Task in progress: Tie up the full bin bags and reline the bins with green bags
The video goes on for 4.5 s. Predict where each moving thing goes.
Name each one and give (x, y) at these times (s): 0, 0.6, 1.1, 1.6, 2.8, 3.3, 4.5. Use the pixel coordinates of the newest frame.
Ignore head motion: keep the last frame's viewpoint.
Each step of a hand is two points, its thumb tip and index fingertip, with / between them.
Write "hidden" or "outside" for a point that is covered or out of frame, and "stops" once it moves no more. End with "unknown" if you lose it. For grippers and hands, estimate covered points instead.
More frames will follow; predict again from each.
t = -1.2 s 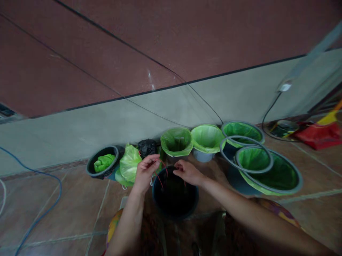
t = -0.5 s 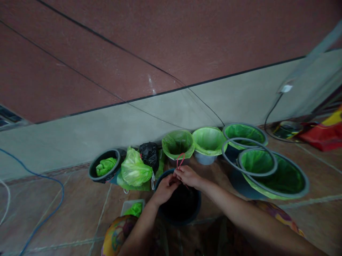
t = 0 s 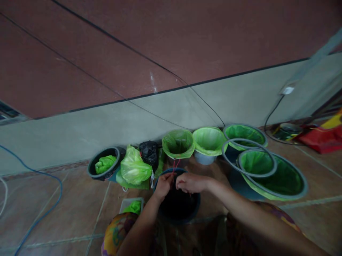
left hand: (176, 176)/(177, 178) (178, 178)/(177, 185) (176, 180)/(178, 180) (183, 180)/(184, 184) (173, 187)/(177, 183) (173, 182)/(176, 181) (162, 184)/(162, 192)
right hand: (179, 185)/(179, 191) (174, 179)/(174, 173) (185, 173)/(183, 176) unknown

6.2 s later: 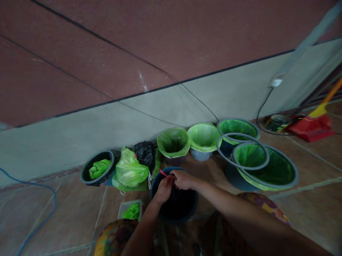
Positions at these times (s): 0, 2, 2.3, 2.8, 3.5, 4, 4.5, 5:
left hand: (174, 178)/(177, 182) (168, 183)/(168, 185) (169, 181)/(168, 184) (165, 182)/(164, 176) (170, 184)/(172, 178) (169, 184)/(173, 184) (171, 186)/(173, 185) (170, 184)/(171, 187)
right hand: (176, 182)/(170, 178) (171, 182)/(169, 185) (172, 181)/(170, 185) (174, 184)/(174, 184) stops

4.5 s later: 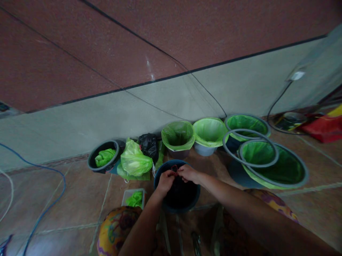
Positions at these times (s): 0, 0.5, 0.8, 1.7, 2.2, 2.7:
left hand: (174, 177)/(177, 177) (174, 175)/(174, 178) (176, 178)/(179, 178) (171, 182)/(171, 183) (178, 190)/(178, 185) (169, 172)/(172, 175)

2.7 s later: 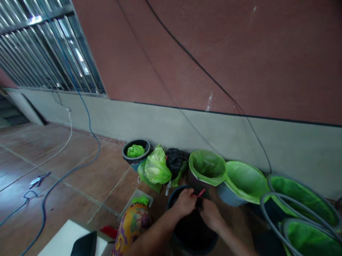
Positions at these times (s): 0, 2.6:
black bin bag with red drawstring: (194, 225) (172, 155)
left hand: (195, 196)/(197, 201) (141, 215)/(138, 213)
right hand: (199, 207)/(194, 205) (144, 207)/(140, 207)

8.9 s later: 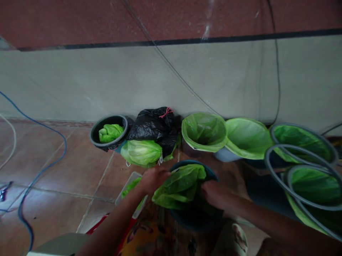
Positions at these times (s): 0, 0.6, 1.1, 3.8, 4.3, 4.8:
green bin liner bag: (180, 186) (179, 188) (187, 183) (192, 190) (198, 198) (195, 198)
left hand: (170, 178)/(169, 180) (167, 174)/(168, 178) (174, 168)/(175, 171) (180, 224)/(183, 221) (186, 242)/(191, 227) (189, 239)/(189, 238)

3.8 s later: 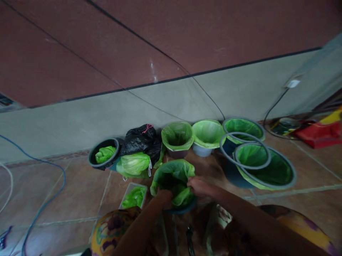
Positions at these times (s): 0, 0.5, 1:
left hand: (168, 207)/(170, 205) (171, 215)/(175, 206) (174, 214)/(176, 216)
right hand: (192, 190)/(190, 191) (201, 173)/(198, 178) (198, 183)/(201, 184)

